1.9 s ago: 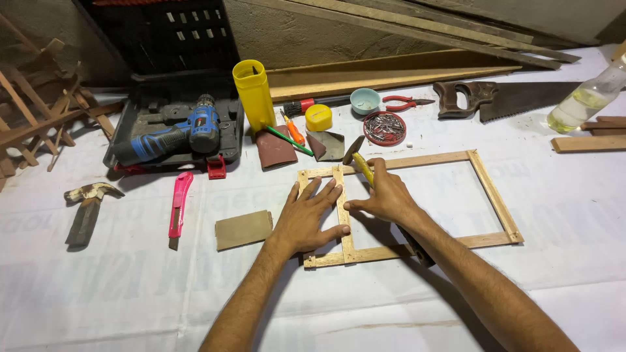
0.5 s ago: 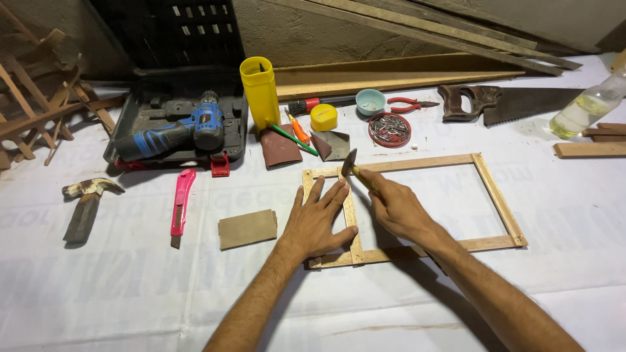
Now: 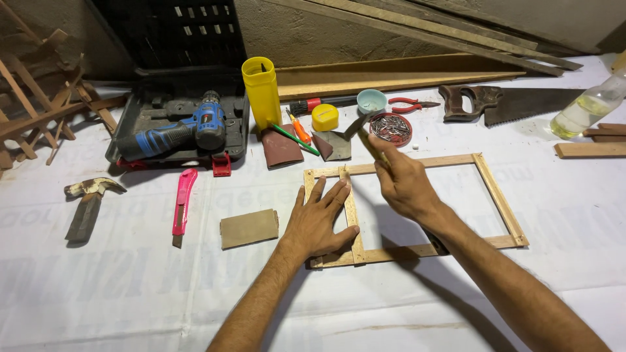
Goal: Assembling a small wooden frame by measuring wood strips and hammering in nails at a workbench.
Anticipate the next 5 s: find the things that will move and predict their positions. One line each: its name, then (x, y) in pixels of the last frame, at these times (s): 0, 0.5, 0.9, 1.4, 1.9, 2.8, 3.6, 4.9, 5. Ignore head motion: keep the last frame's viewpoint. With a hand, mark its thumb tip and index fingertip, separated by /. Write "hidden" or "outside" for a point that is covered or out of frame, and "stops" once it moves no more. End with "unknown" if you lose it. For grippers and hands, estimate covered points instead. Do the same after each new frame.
yellow-handled hammer: (391, 172) (390, 189) (393, 183) (387, 194) (412, 191) (610, 272) outside stops
left hand: (356, 230)/(345, 188) (357, 230)/(347, 187) (357, 230)/(346, 187) (356, 229)/(346, 186) (355, 230)/(346, 187) (560, 243)/(556, 222) (536, 235)/(533, 227) (341, 269)/(336, 256) (354, 276)/(350, 245)
right hand: (377, 164)/(371, 137) (377, 183)/(363, 155) (380, 175)/(370, 145) (379, 187)/(366, 156) (407, 188)/(400, 165) (600, 268)/(599, 254) (591, 250)/(596, 238) (393, 263)/(389, 248) (385, 267)/(374, 237)

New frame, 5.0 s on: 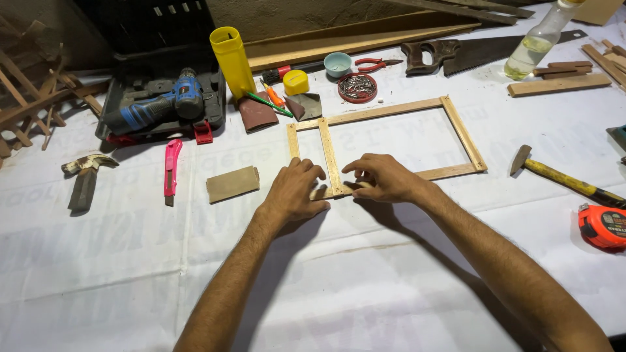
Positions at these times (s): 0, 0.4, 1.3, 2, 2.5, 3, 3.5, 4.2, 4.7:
orange tape measure: (604, 227) (604, 227) (604, 227) (604, 227) (604, 227) (564, 223) (536, 209) (371, 172) (348, 181)
left hand: (325, 207)/(320, 181) (334, 199)/(327, 186) (334, 199)/(330, 185) (333, 198)/(327, 180) (449, 176)/(450, 161) (553, 220)/(565, 201) (535, 198)/(532, 187) (321, 180)/(313, 177) (302, 191)/(303, 183)
right hand: (352, 197)/(342, 173) (340, 199)/(340, 191) (344, 196)/(344, 194) (346, 196)/(343, 188) (494, 197)/(489, 185) (584, 248)/(590, 204) (557, 234)/(554, 196) (353, 189)/(346, 178) (326, 188)/(327, 188)

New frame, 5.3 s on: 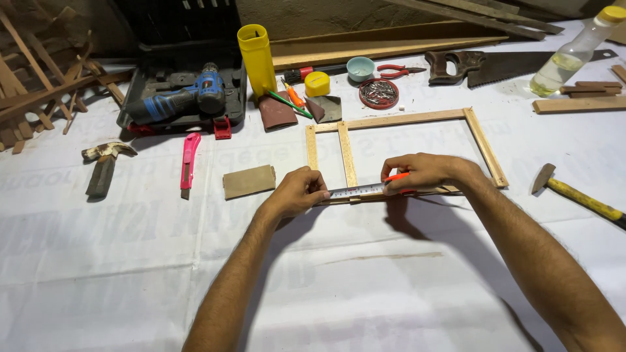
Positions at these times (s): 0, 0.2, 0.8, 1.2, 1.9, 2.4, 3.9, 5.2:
orange tape measure: (399, 182) (406, 182) (407, 172) (395, 130) (384, 128) (386, 128) (252, 234) (252, 234)
left hand: (329, 196)/(321, 195) (330, 197)/(322, 196) (326, 179)/(322, 176) (309, 141)/(305, 128) (313, 147)/(307, 135) (308, 145)/(298, 124) (305, 187)/(308, 181) (369, 98)/(366, 91)
right hand: (386, 194)/(389, 186) (392, 194)/(389, 189) (395, 179)/(389, 173) (382, 135)/(382, 129) (371, 134)/(371, 126) (374, 136)/(372, 126) (344, 208)/(347, 180) (389, 97)/(389, 93)

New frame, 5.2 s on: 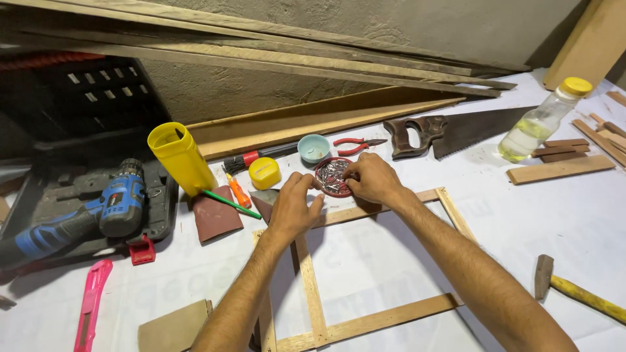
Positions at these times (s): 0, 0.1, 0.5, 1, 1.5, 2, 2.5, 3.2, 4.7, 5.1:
yellow-handled hammer: (597, 302) (597, 302) (597, 302) (597, 302) (597, 302) (588, 303) (584, 274) (392, 281) (363, 300) (376, 299)
small metal nail: hidden hidden (350, 180) (431, 186) (572, 251) (585, 250) (488, 237) (258, 284) (318, 331) (321, 330)
left hand: (322, 196)/(318, 187) (322, 198)/(318, 189) (313, 202)/(311, 193) (430, 204)/(432, 186) (576, 243)/(576, 246) (590, 246)/(591, 250) (490, 236)/(492, 237) (255, 288)/(257, 284) (315, 339)/(316, 329) (316, 341)/(317, 331)
right hand: (348, 183)/(347, 177) (348, 182)/(348, 179) (352, 179)/(353, 180) (442, 191)/(446, 204) (606, 271)/(578, 268) (601, 321)/(594, 304) (598, 285)/(592, 283) (356, 299)/(357, 284) (328, 309)/(339, 303) (358, 308)/(355, 297)

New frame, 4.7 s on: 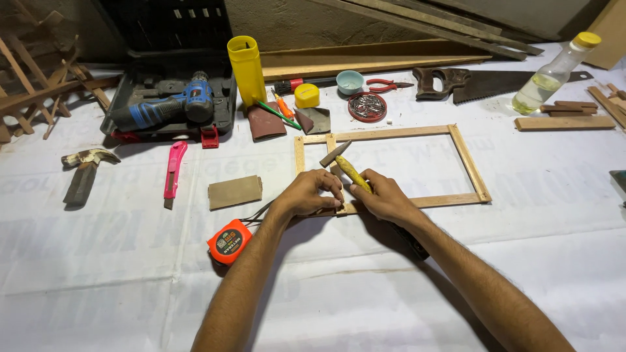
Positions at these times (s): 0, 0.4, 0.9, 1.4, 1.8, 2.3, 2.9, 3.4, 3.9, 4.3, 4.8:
yellow-handled hammer: (377, 199) (389, 192) (405, 215) (405, 224) (409, 215) (401, 223) (410, 215) (404, 220) (405, 221) (449, 214) (608, 239)
left hand: (339, 207)/(340, 199) (340, 208)/(342, 200) (339, 208)/(339, 201) (339, 209)/(338, 202) (338, 201)/(336, 184) (336, 203)/(337, 175) (335, 199)/(336, 172) (335, 200)/(336, 173) (335, 199)/(336, 172) (369, 187)/(372, 163) (539, 199)/(542, 166)
right hand: (352, 188)/(359, 190) (377, 177)/(374, 176) (395, 216)/(377, 190) (395, 222)/(371, 200) (393, 214)/(375, 190) (391, 222)/(367, 201) (393, 214)/(379, 190) (386, 219)/(372, 197) (386, 218)/(369, 197) (424, 208)/(422, 182) (566, 223)/(570, 211)

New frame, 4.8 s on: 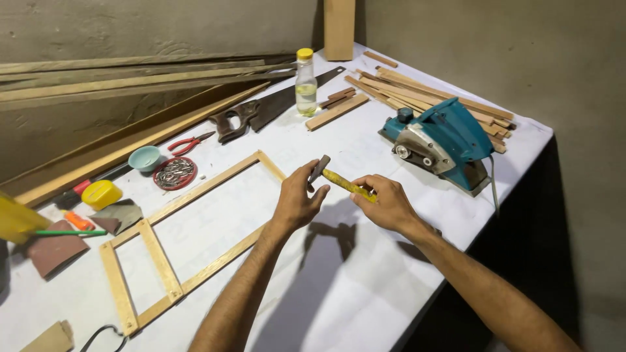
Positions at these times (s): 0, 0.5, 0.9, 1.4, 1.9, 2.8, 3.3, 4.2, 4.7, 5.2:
yellow-handled hammer: (372, 198) (395, 211) (399, 206) (385, 184) stops
orange tape measure: outside outside outside outside outside outside (165, 260) (210, 246) (211, 250) (206, 253)
left hand: (329, 188)/(319, 161) (348, 187)/(345, 175) (331, 186)/(328, 169) (200, 237)/(188, 219) outside outside (146, 308)/(117, 287) (141, 292)/(135, 295) (125, 286)/(136, 286) (135, 295)/(135, 286)
right hand: (352, 196)/(353, 184) (381, 200)/(385, 190) (364, 201)/(369, 183) (234, 237)/(237, 207) outside/(82, 333) outside (154, 301)/(148, 265) (199, 258)/(194, 251) (198, 267)/(199, 253) (189, 269)/(199, 257)

